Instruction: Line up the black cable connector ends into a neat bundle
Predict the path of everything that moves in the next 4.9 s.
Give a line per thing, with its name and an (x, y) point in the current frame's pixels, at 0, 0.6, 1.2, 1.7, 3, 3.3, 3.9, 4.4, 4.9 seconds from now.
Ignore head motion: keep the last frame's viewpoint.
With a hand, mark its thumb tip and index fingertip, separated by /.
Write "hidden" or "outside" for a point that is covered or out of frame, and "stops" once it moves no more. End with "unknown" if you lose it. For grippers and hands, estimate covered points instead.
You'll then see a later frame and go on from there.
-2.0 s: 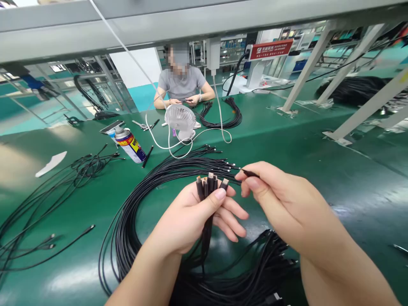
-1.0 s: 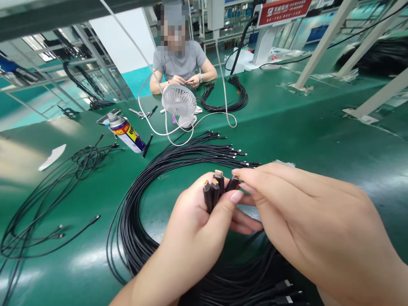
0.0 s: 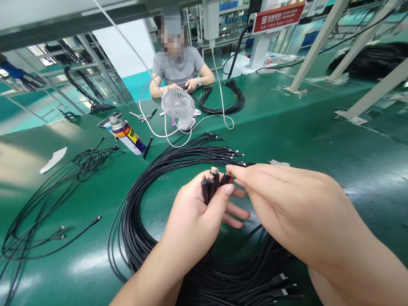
thin black pen-like tool: hidden hidden hidden hidden (273, 166) (265, 177) stops
left hand: (238, 183)/(235, 183) (239, 183)/(237, 178) (237, 181)/(238, 182) (239, 181)/(237, 181) (244, 185)/(240, 189) (245, 185)/(246, 195) (240, 182)/(242, 194) (241, 182)/(243, 198) (240, 180)/(241, 195)
right hand: (252, 181)/(231, 174) (253, 179)/(230, 171) (251, 181)/(230, 173) (250, 180)/(230, 172) (251, 163)/(241, 162) (242, 174)/(237, 186) (244, 176)/(240, 184) stops

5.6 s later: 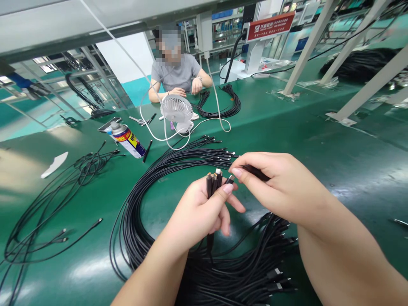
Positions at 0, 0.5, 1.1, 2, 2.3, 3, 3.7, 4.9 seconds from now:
thin black pen-like tool: (256, 173) (255, 166) (276, 174) (315, 189) (319, 188) (282, 177) (255, 170) (258, 173)
left hand: (238, 181)/(238, 190) (233, 186)/(239, 194) (237, 181)/(219, 183) (232, 179)/(220, 182) (233, 179)/(220, 182) (232, 177)/(223, 180) (238, 180)/(229, 181) (240, 185)/(240, 194)
right hand: (238, 172)/(234, 178) (238, 163)/(239, 177) (241, 183)/(228, 179) (238, 179)/(226, 174) (240, 178)/(226, 172) (239, 174)/(227, 171) (233, 167)/(225, 159) (233, 178)/(230, 186)

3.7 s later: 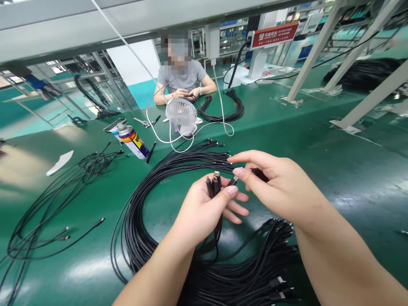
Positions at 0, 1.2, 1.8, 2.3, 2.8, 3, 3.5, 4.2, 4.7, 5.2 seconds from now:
thin black pen-like tool: (259, 174) (262, 178) (246, 175) (271, 180) (305, 188) (321, 191) (320, 192) (331, 192) (252, 181) (261, 179)
left hand: (243, 184)/(233, 184) (245, 189)/(244, 198) (231, 180)/(234, 183) (236, 188)/(234, 194) (242, 190)/(223, 193) (241, 191)/(221, 192) (242, 192)/(223, 192) (241, 191)/(221, 189) (245, 197)/(227, 198) (244, 199)/(226, 196)
right hand: (237, 171)/(229, 163) (237, 182)/(234, 190) (245, 177)/(236, 176) (245, 184)/(233, 187) (242, 183)/(228, 179) (243, 183)/(230, 181) (243, 183)/(230, 180) (250, 183)/(229, 174) (232, 179)/(230, 190) (238, 175)/(234, 182)

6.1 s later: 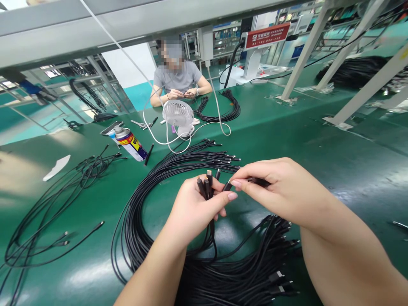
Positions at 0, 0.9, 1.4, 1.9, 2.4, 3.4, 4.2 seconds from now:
bunch of black USB cables: (208, 188) (210, 188) (211, 185) (213, 182) (219, 189) (211, 183) (212, 182)
thin black pen-like tool: (258, 181) (262, 177) (259, 175) (253, 169) (249, 177) hidden (319, 187)
left hand: (241, 199)/(225, 196) (238, 195)/(225, 192) (242, 195)/(226, 188) (234, 181)/(231, 185) (247, 193)/(237, 203) (228, 179)/(231, 183) (229, 178)/(229, 185)
right hand: (237, 181)/(232, 190) (243, 176)/(240, 185) (232, 176)/(239, 184) (235, 165)/(241, 178) (228, 174)/(228, 184) (243, 176)/(229, 175) (241, 175)/(229, 172)

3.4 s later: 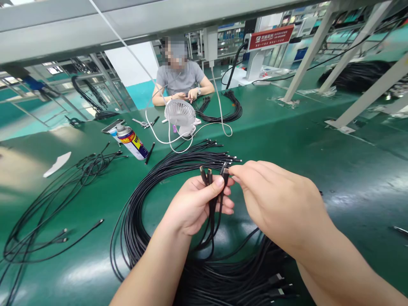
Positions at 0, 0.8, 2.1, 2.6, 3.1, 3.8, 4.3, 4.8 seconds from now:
bunch of black USB cables: (213, 183) (214, 182) (214, 181) (216, 182) (219, 185) (222, 188) (217, 186) (215, 184)
thin black pen-like tool: hidden (323, 190) (335, 189) (256, 176) (268, 170) hidden hidden (331, 192)
left hand: (230, 180)/(233, 184) (232, 178)/(231, 186) (233, 178)/(234, 183) (235, 179)/(232, 190) (238, 182)/(237, 193) (244, 191)/(241, 200) (239, 187)/(238, 192) (239, 187)/(233, 194)
right hand: (246, 177)/(231, 176) (243, 176)/(231, 173) (249, 178)/(231, 170) (240, 175)/(232, 168) (248, 166)/(242, 169) (240, 175)/(244, 187) (254, 187)/(245, 195) (248, 184)/(237, 187)

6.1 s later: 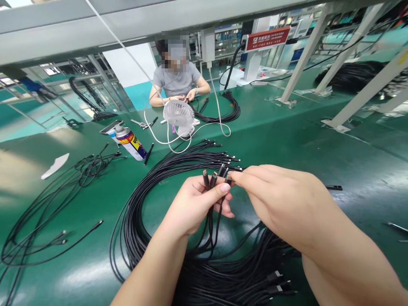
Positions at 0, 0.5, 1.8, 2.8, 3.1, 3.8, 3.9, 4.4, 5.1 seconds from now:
thin black pen-like tool: (333, 188) hidden (267, 175) (262, 180) (257, 181) (260, 176) (259, 180) (250, 180) (249, 176)
left hand: (235, 185)/(230, 190) (234, 183)/(230, 189) (231, 180)/(232, 184) (235, 187)/(234, 193) (235, 186)/(231, 196) (233, 184)/(236, 191) (232, 184)/(235, 191) (245, 190)/(234, 204) (232, 178)/(235, 185)
right hand: (252, 182)/(234, 182) (248, 180)/(232, 177) (244, 175)/(246, 182) (242, 177)/(236, 186) (242, 178)/(233, 186) (243, 174)/(241, 184) (243, 176)/(235, 183) (233, 179)/(236, 189) (236, 171)/(236, 184)

